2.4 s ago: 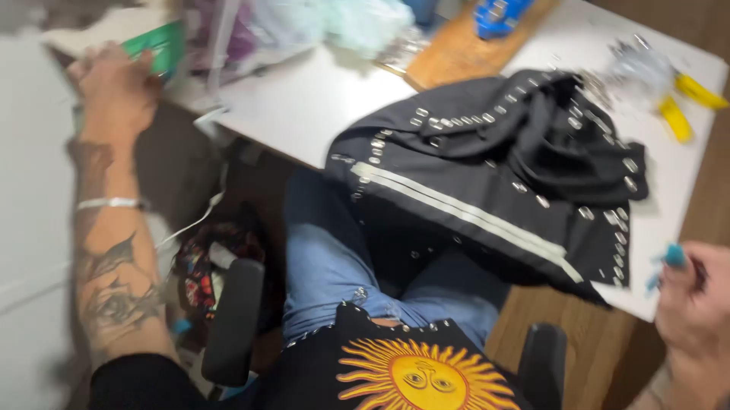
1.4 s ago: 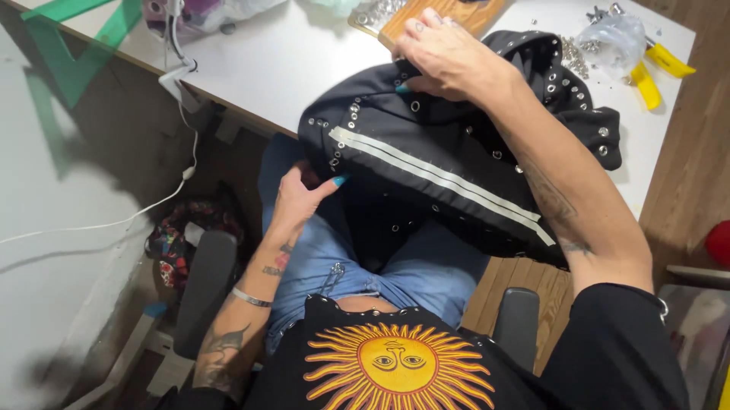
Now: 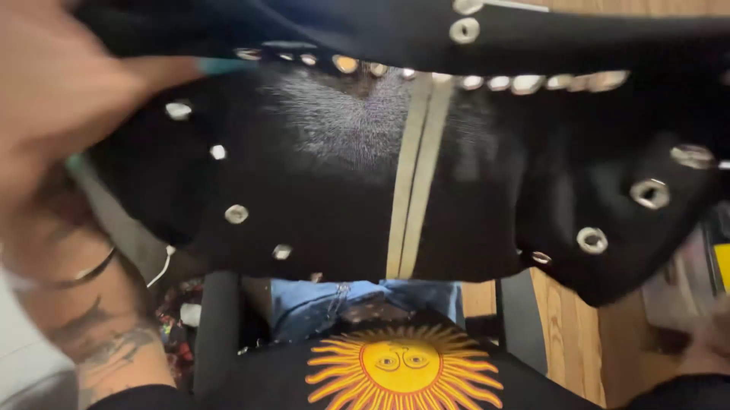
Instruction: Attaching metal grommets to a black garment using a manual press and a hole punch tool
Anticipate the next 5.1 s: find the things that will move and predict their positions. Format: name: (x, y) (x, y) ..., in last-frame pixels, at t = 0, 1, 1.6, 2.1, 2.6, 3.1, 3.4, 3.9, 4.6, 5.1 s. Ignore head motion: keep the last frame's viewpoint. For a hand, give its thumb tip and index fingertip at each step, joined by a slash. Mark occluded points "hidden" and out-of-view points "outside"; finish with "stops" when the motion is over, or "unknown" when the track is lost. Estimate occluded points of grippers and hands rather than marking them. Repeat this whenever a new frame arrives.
black garment with grommets: (411, 159) (392, 153) (386, 141) (385, 153) (381, 147) (387, 124) (389, 128) (386, 120) (389, 109) (385, 110)
left hand: (204, 53)/(101, 57) (357, 133)/(369, 104) (350, 124)/(362, 97) (342, 104)/(358, 98) (323, 82)/(358, 78) (347, 149)/(362, 122) (344, 136)/(364, 113) (330, 94)/(346, 89) (345, 140)/(345, 111) (327, 94)/(335, 87)
right hand: (668, 66)/(658, 75) (438, 149)/(434, 115) (437, 127)/(429, 98) (439, 111)/(431, 92) (448, 88)/(447, 79) (449, 96)/(447, 84) (448, 170)/(433, 141) (445, 112)/(430, 95) (425, 181)/(422, 143) (432, 136)/(419, 106)

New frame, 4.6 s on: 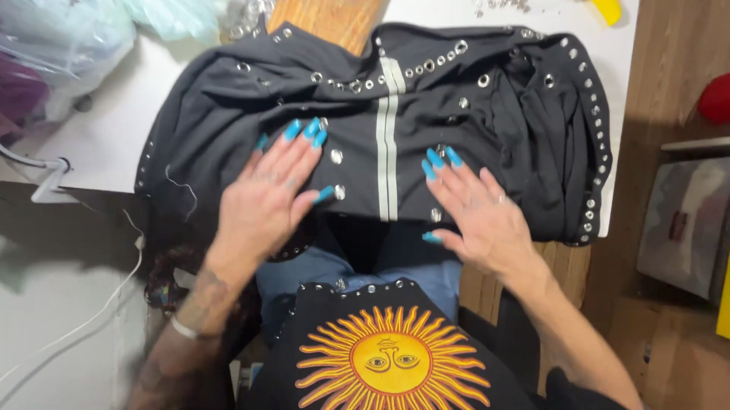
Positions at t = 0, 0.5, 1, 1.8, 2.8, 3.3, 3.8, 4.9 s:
black garment with grommets: (382, 137) (377, 144) (383, 143) (386, 183) (381, 245) stops
small clear plastic bag: hidden hidden hidden hidden outside outside (435, 151) (358, 148)
left hand: (320, 194)/(318, 146) (288, 130)/(300, 115) (247, 159)/(189, 115) (98, 246)/(95, 252) (284, 262)/(288, 252) (297, 247)/(300, 235) (438, 144)/(412, 106) (342, 123)/(345, 111)
right hand: (427, 236)/(427, 180) (441, 172)/(427, 126) (536, 140)/(606, 97) (700, 205)/(715, 218) outside outside (461, 153)/(465, 169) outside

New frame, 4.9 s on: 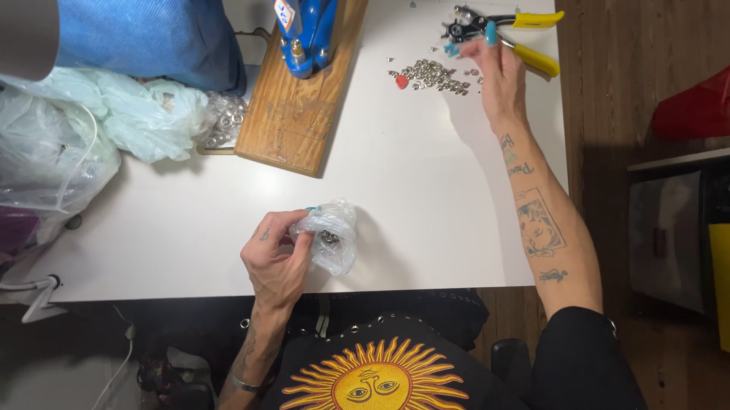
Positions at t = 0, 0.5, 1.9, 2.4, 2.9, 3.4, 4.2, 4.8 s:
pile of small metal grommets: (436, 76) (432, 78) (415, 142) (427, 148) (444, 158) (438, 228) (420, 284) (398, 287)
small red piece: (401, 81) (401, 81) (377, 142) (375, 152) stops
left hand: (307, 225)/(308, 216) (303, 227)/(304, 220) (303, 230)/(303, 220) (307, 241)/(273, 212) (268, 321)/(271, 322) (404, 281)/(443, 297) (392, 264)/(431, 277) (391, 257)/(420, 260)
right hand: (489, 38)/(463, 51) (440, 15)/(418, 50) (395, 185)/(386, 155) (452, 48)/(415, 66) (449, 96)/(420, 135) (438, 207)/(419, 233) (448, 243)/(408, 282) (465, 271)/(415, 295)

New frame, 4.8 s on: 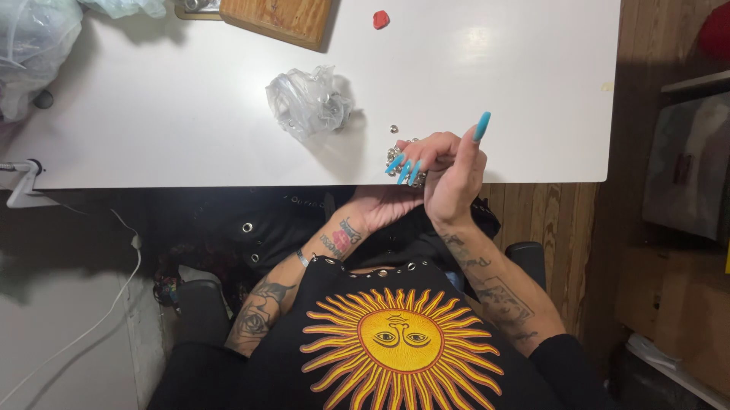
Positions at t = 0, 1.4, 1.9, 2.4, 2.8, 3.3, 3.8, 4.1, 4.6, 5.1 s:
pile of small metal grommets: (404, 163) (402, 188) hidden hidden hidden (382, 223) (413, 115) (415, 122) (426, 112) (435, 103)
left hand: (396, 150)/(428, 155) (394, 167)/(407, 166) (392, 168)/(407, 167) (388, 167)/(409, 168) (385, 170)/(409, 170) (389, 205)/(427, 208) (382, 78)/(448, 30) (388, 81)/(471, 52) (472, 71)/(473, 9) (290, 127)/(257, 73)
right hand: (484, 132)/(423, 166) (391, 149)/(396, 197) (388, 162)/(398, 211) (385, 173)/(397, 222) (464, 125)/(439, 200) (547, 150)/(513, 154) (524, 108)/(503, 77) (493, 94)/(480, 68) (445, 81)/(436, 57) (466, 63)/(454, 34)

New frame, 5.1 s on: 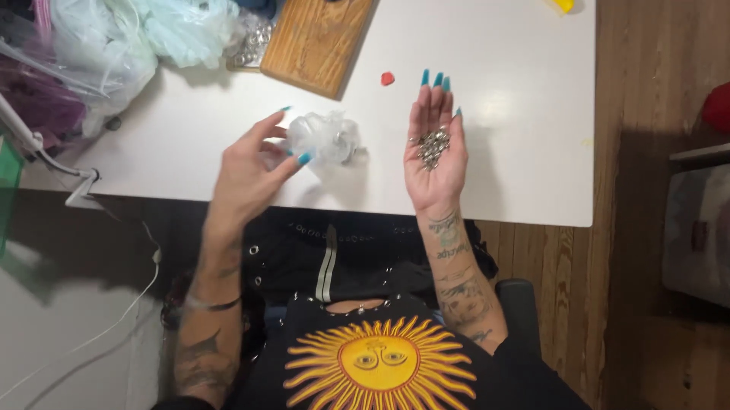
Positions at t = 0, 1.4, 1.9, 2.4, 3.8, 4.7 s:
small clear plastic bag: (323, 138) (379, 127) (377, 125) (375, 130) (377, 101) (401, 180)
pile of small metal grommets: (432, 147) (414, 98) (375, 119) (367, 131) hidden hidden
left hand: (306, 155)/(285, 111) (348, 134)/(355, 148) (345, 133)/(352, 148) (344, 132)/(351, 147) (335, 141)/(337, 149) (371, 194)/(366, 191)
right hand: (458, 115)/(447, 92) (458, 41)/(419, 32) (449, 36)/(407, 33) (479, 53)/(390, 25) (468, 58)/(483, 45) (408, 205)/(418, 159)

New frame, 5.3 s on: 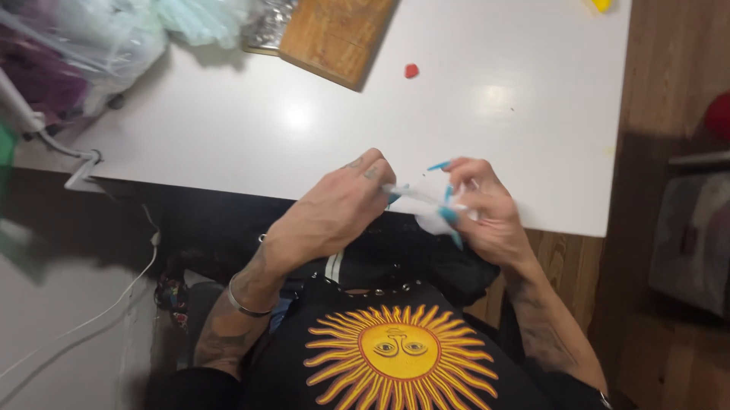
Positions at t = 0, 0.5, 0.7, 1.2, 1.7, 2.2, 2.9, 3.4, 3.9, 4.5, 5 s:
small clear plastic bag: (420, 205) (375, 176) (344, 185) (319, 160) (367, 190) (386, 179) (394, 173) (365, 184) (343, 185) (301, 173) (146, 106)
pile of small metal grommets: hidden hidden hidden hidden (354, 199) hidden hidden (344, 188) (319, 191) hidden hidden
left hand: (390, 200)/(390, 192) (351, 188)/(362, 188) (312, 186)/(323, 191) (293, 156)/(312, 144) (378, 215)/(377, 192) (382, 203)/(374, 203) (377, 186)/(384, 175) (369, 194)/(340, 153) (352, 192)/(320, 155) (298, 183)/(283, 153) (169, 105)/(118, 83)
right hand: (443, 215)/(454, 222) (390, 186)/(379, 166) (362, 194)/(378, 171) (368, 191)/(368, 190) (379, 175)/(385, 171) (408, 164)/(409, 167) (404, 170)/(419, 153) (394, 188)/(437, 155) (382, 178)/(428, 147) (320, 173)/(356, 138) (235, 76)/(231, 29)

